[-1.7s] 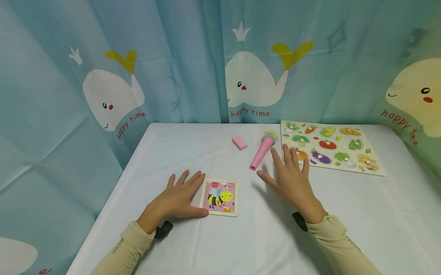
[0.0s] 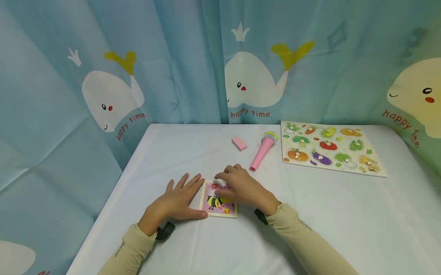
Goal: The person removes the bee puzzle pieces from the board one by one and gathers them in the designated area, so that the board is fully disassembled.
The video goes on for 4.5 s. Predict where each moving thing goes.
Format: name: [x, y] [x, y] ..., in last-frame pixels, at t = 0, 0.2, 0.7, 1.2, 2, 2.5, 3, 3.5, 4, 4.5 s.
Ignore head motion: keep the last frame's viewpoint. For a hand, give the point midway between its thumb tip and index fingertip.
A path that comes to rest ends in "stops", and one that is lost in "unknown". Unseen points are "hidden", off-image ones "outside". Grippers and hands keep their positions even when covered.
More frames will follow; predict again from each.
pink corner jigsaw piece: [209, 187] [209, 187] [209, 189] [208, 189] [207, 187] [208, 187] [208, 186] [208, 186] [211, 184] [225, 183]
right hand: [224, 187] [220, 190] [217, 191] [216, 191] [215, 191] [217, 189] [218, 187] [217, 184] [222, 182] [236, 181]

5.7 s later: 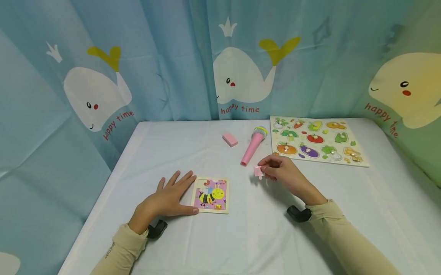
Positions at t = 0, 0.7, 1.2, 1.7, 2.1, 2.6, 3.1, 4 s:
pink corner jigsaw piece: [259, 171] [284, 166] [290, 166] stops
right hand: [269, 168] [293, 162] [300, 162] [303, 162] [293, 159] [269, 161] [247, 166] [222, 180]

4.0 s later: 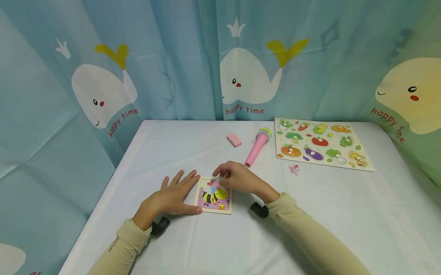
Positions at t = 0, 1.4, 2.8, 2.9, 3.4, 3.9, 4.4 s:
pink jigsaw piece with red heart: [214, 183] [215, 183] [217, 180] [220, 179] [236, 171] [254, 164] [269, 161]
right hand: [226, 180] [220, 186] [230, 179] [233, 178] [249, 170] [266, 163] [282, 159]

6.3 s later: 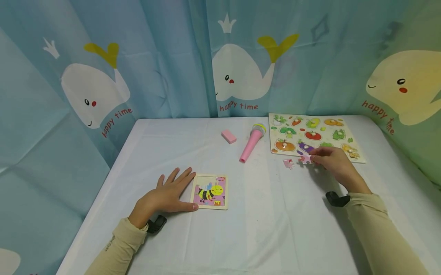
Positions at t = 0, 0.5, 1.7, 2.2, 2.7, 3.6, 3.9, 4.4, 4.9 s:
right hand: [319, 155] [317, 157] [314, 155] [302, 153] [284, 159] [251, 172] [240, 177] [229, 182] [224, 184]

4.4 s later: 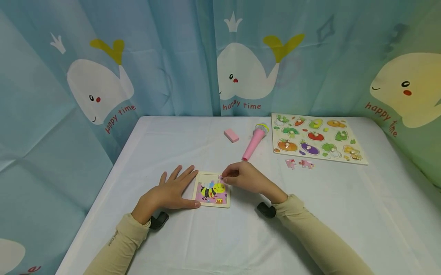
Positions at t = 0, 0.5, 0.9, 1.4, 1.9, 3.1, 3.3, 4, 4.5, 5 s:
pink jigsaw piece with yellow tab: [223, 180] [223, 180] [223, 179] [222, 179] [220, 176] [243, 172] [250, 170] [272, 161] [290, 158] [307, 157]
right hand: [231, 181] [226, 183] [228, 184] [229, 185] [230, 178] [254, 168] [261, 166] [282, 157] [300, 154] [317, 152]

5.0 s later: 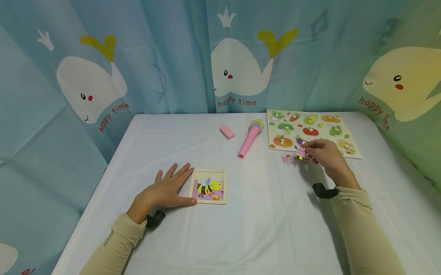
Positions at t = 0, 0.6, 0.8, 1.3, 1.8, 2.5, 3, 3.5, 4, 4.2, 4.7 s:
pink jigsaw piece with yellow tab: [302, 153] [317, 157] [318, 159] stops
right hand: [312, 147] [330, 153] [331, 156] [330, 157] [329, 154] [298, 149] [272, 154] [244, 164] [224, 172] [219, 175] [213, 179]

